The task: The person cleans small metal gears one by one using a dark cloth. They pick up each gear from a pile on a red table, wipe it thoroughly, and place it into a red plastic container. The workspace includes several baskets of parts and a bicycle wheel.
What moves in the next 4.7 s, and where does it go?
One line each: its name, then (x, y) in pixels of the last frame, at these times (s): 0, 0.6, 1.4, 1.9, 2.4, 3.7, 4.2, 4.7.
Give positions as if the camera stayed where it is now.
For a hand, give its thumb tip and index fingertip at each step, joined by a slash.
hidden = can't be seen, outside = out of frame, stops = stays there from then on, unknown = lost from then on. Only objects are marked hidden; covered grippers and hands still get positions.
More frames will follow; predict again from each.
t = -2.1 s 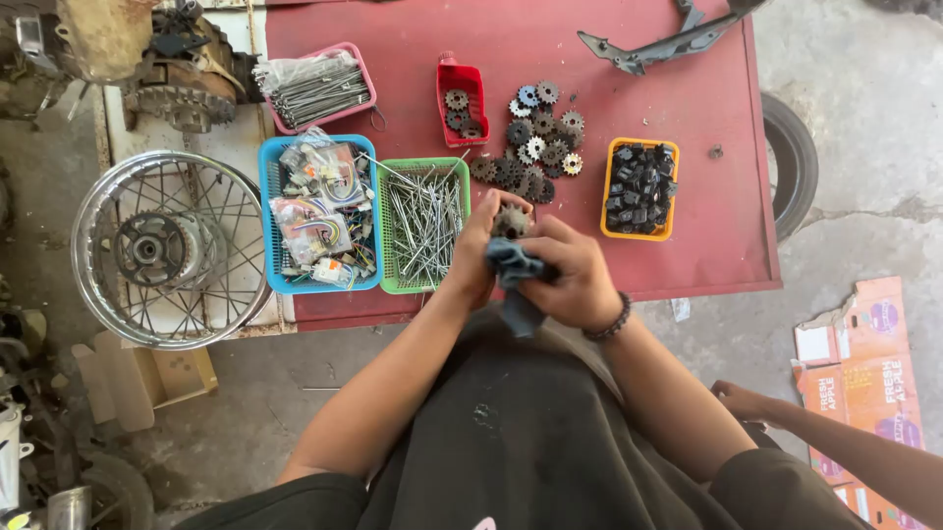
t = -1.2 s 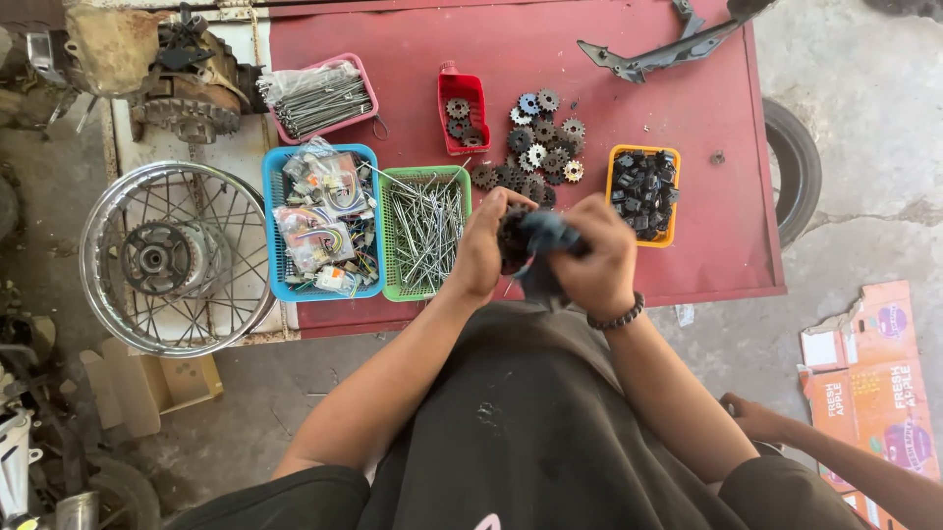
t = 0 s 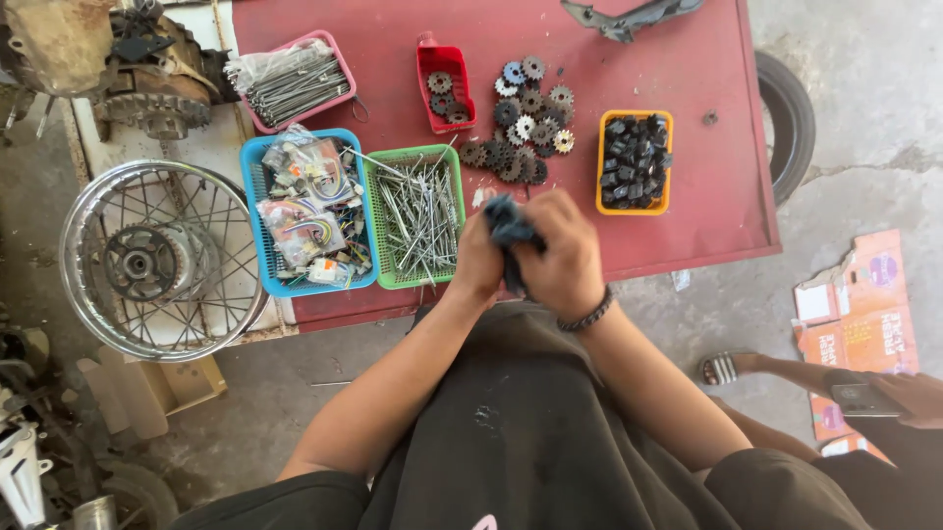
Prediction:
dark blue-grey cloth: (508, 231) (605, 203) (487, 159) (509, 185) (514, 253) (508, 274) (487, 265) (545, 283)
dark bluish metal gear: hidden (540, 210) (462, 91) stops
silver metal gear: (511, 208) (524, 198) (444, 150) (467, 172) (513, 203) (495, 226) (511, 228) (527, 230)
left hand: (494, 200)/(528, 217) (552, 204)/(544, 165) (450, 149)/(446, 150) (448, 146)/(482, 155) (504, 192)/(525, 210) (472, 190)/(497, 200) (471, 200)/(507, 223) (504, 186)/(547, 218)
right hand: (506, 231)/(513, 218) (585, 188)/(594, 175) (481, 127)/(489, 133) (509, 177)/(523, 152) (507, 241)/(503, 226) (492, 267)/(494, 241) (502, 274)/(490, 250) (549, 270)/(535, 257)

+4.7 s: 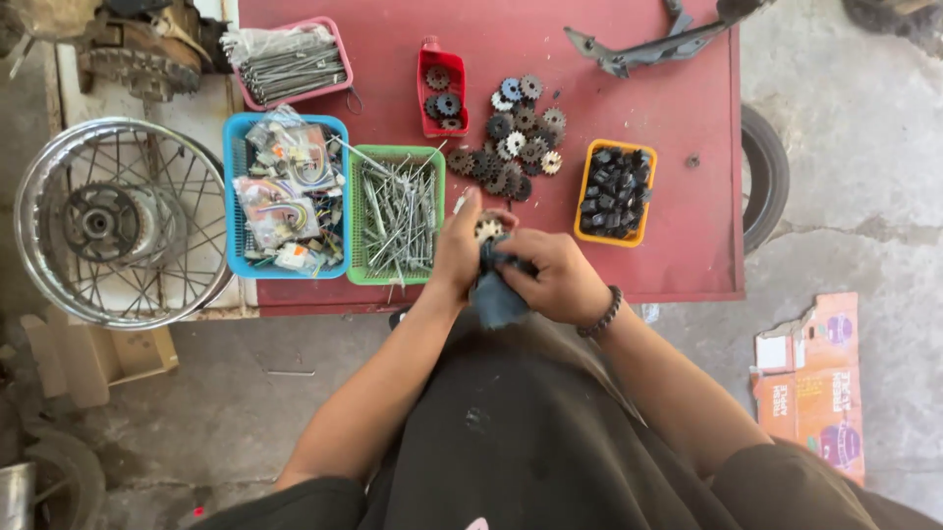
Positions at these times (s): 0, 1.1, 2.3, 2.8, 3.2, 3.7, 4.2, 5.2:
dark blue-grey cloth: (498, 283) (457, 254) (478, 163) (470, 195) (489, 212) (542, 208) (531, 206) (487, 235)
silver metal gear: (489, 231) (467, 207) (437, 58) stops
brown metal gear: hidden hidden (440, 160) hidden hidden hidden (496, 198) (479, 146)
left hand: (472, 187)/(510, 222) (449, 160)/(459, 172) (420, 132)/(441, 142) (453, 170)/(481, 168) (475, 191)/(503, 197) (517, 180)/(557, 169) (465, 153)/(502, 156) (465, 162)/(480, 189)
right hand: (503, 271)/(491, 256) (448, 218)/(462, 208) (481, 139)/(482, 138) (474, 191)/(479, 162) (490, 204)/(505, 185) (553, 198)/(551, 188) (555, 194)/(550, 182) (476, 203)/(478, 169)

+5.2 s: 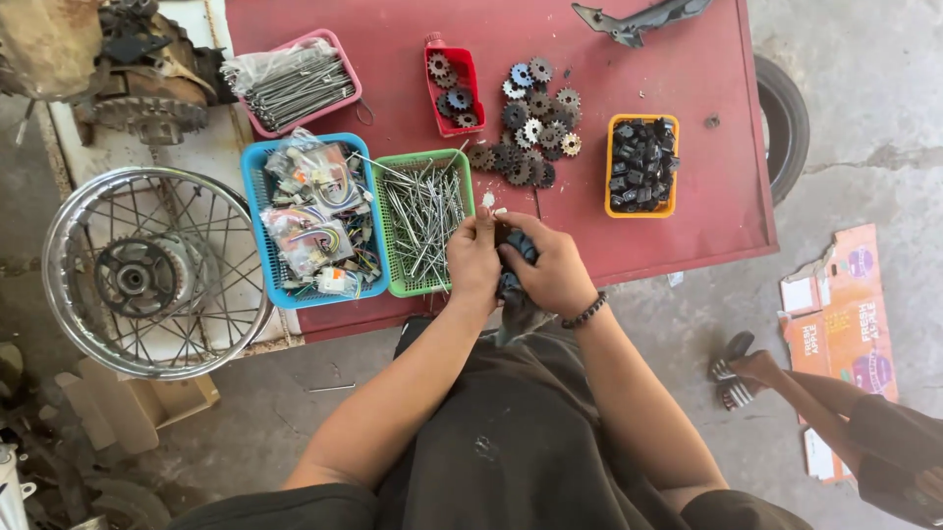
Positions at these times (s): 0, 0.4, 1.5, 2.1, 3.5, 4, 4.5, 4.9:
dark blue-grey cloth: (516, 280) (493, 183) (519, 177) (531, 175) (523, 203) (531, 219) (485, 227) (530, 183)
brown metal gear: (488, 163) (481, 146) (458, 104) stops
left hand: (483, 205)/(500, 227) (496, 181)/(478, 196) (507, 152)/(489, 139) (510, 136)/(509, 149) (508, 206)/(524, 201) (516, 200)/(537, 212) (481, 190)/(505, 198) (477, 196)/(505, 203)
right hand: (501, 249)/(499, 215) (487, 157)/(489, 152) (513, 162)/(525, 137) (525, 160)/(536, 153) (528, 235)/(526, 203) (532, 230)/(528, 223) (491, 244)/(485, 236) (525, 192)/(527, 183)

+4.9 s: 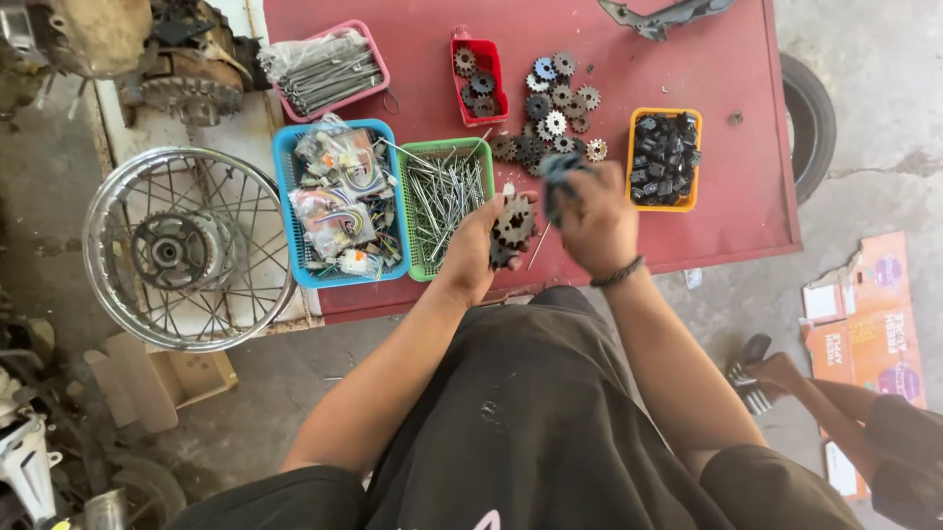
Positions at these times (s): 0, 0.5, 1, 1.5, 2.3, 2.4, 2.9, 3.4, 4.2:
dark blue-grey cloth: (561, 181) (598, 187) (573, 183) (595, 153) (548, 208) (540, 214) (557, 204) (592, 185) (507, 215)
grey steel gear: (514, 224) (569, 196) hidden hidden hidden hidden hidden hidden hidden
dark rusty metal gear: (501, 249) (551, 233) (550, 217) (549, 201) (516, 224) (512, 228) (530, 217) (545, 207) hidden
left hand: (500, 194)/(531, 204) (552, 182)/(557, 177) (540, 183)/(564, 181) (541, 185)/(547, 167) (506, 183)/(522, 190) (508, 183)/(533, 202) (512, 171)/(545, 192) (564, 200)/(554, 184) (481, 192)/(494, 190)
right hand: (556, 192)/(559, 180) (605, 184)/(595, 172) (568, 204)/(568, 188) (599, 152)/(601, 141) (541, 225)/(544, 200) (529, 235)/(539, 206) (543, 238)/(539, 220) (584, 202)/(589, 176) (494, 248)/(497, 229)

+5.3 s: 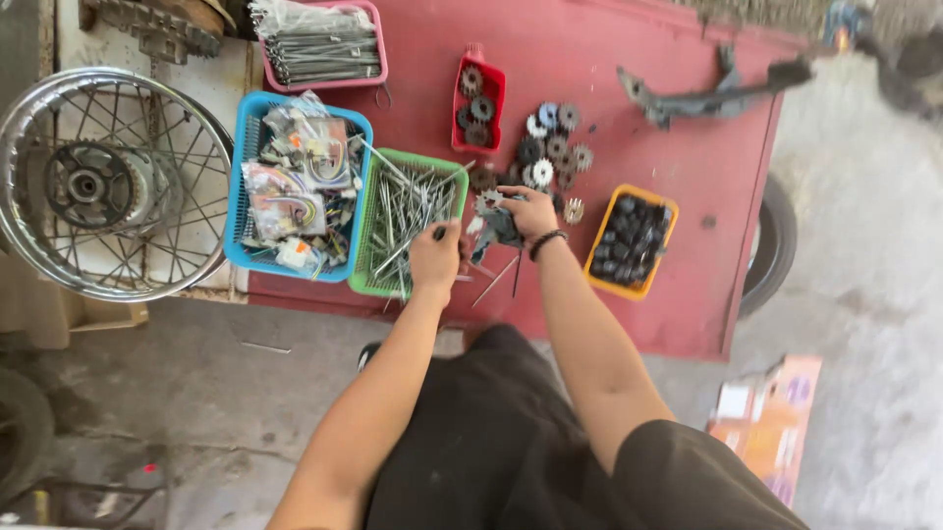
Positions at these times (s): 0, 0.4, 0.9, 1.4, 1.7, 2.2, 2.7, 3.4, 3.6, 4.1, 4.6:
dark blue-grey cloth: (497, 230) (476, 213) (490, 296) (460, 356) (469, 349) (506, 340) (539, 307) (421, 332) (404, 357) (496, 281) (482, 210)
grey steel gear: (491, 202) (468, 129) stops
dark rusty metal gear: hidden (458, 246) (459, 274) (451, 321) (464, 319) (488, 313) (479, 301) (422, 290) (442, 280) (485, 259) (476, 134)
left hand: (455, 220)/(464, 237) (450, 223)/(454, 219) (447, 251)/(476, 279) (445, 312)/(457, 336) (458, 311)/(469, 336) (486, 303)/(503, 326) (469, 308)/(484, 297) (392, 281)/(436, 278) (413, 271)/(444, 272) (475, 230)/(477, 245) (464, 210)/(471, 226)
right hand: (491, 207)/(492, 188) (491, 179)/(493, 197) (476, 311)/(505, 278) (463, 366)/(464, 346) (465, 351)/(468, 336) (494, 341)/(497, 329) (529, 304)/(536, 297) (417, 340)/(420, 328) (389, 357)/(401, 310) (482, 262)/(484, 235) (490, 180)/(498, 196)

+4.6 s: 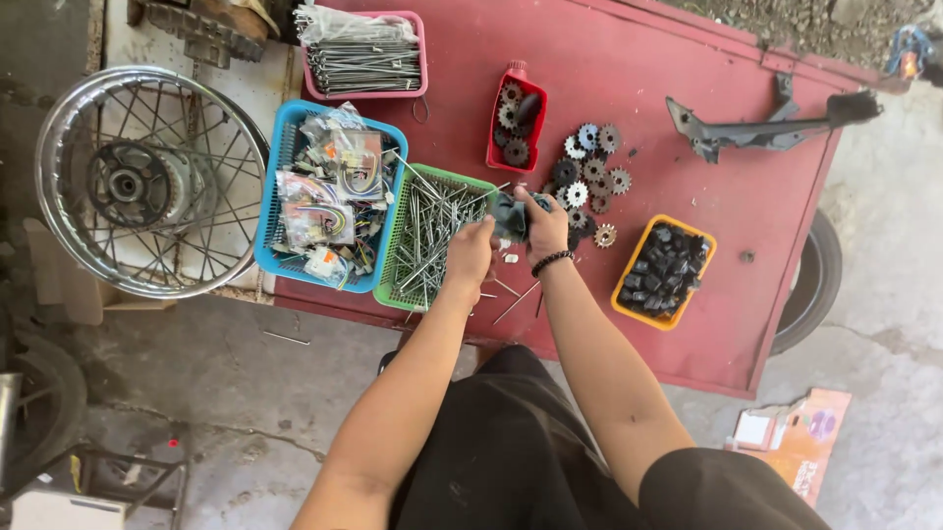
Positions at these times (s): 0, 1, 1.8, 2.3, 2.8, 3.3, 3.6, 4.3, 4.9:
dark blue-grey cloth: (510, 216) (419, 347) (512, 367) (487, 355) (408, 364) (469, 332) (487, 214) (525, 193) (523, 195)
small shiny metal gear: hidden (435, 287) (493, 311) (465, 317) (414, 311) (475, 280) (492, 180) (459, 144) (459, 144)
black metal gear: (566, 172) (566, 172) (566, 172) (566, 172) (566, 172) (566, 172) (566, 172) (515, 187) (511, 193)
left hand: (490, 218)/(497, 234) (393, 262)/(462, 285) (466, 300)/(530, 301) (427, 297)/(502, 292) (413, 303)/(464, 298) (455, 250)/(473, 244) (467, 226)/(461, 227) (506, 199)/(501, 184) (511, 192)/(506, 184)
right hand: (520, 186)/(528, 202) (412, 357)/(418, 337) (513, 383)/(507, 357) (481, 352)/(488, 331) (396, 356)/(401, 344) (465, 302)/(471, 277) (498, 185)/(508, 181) (517, 185)/(543, 177) (513, 195)/(530, 183)

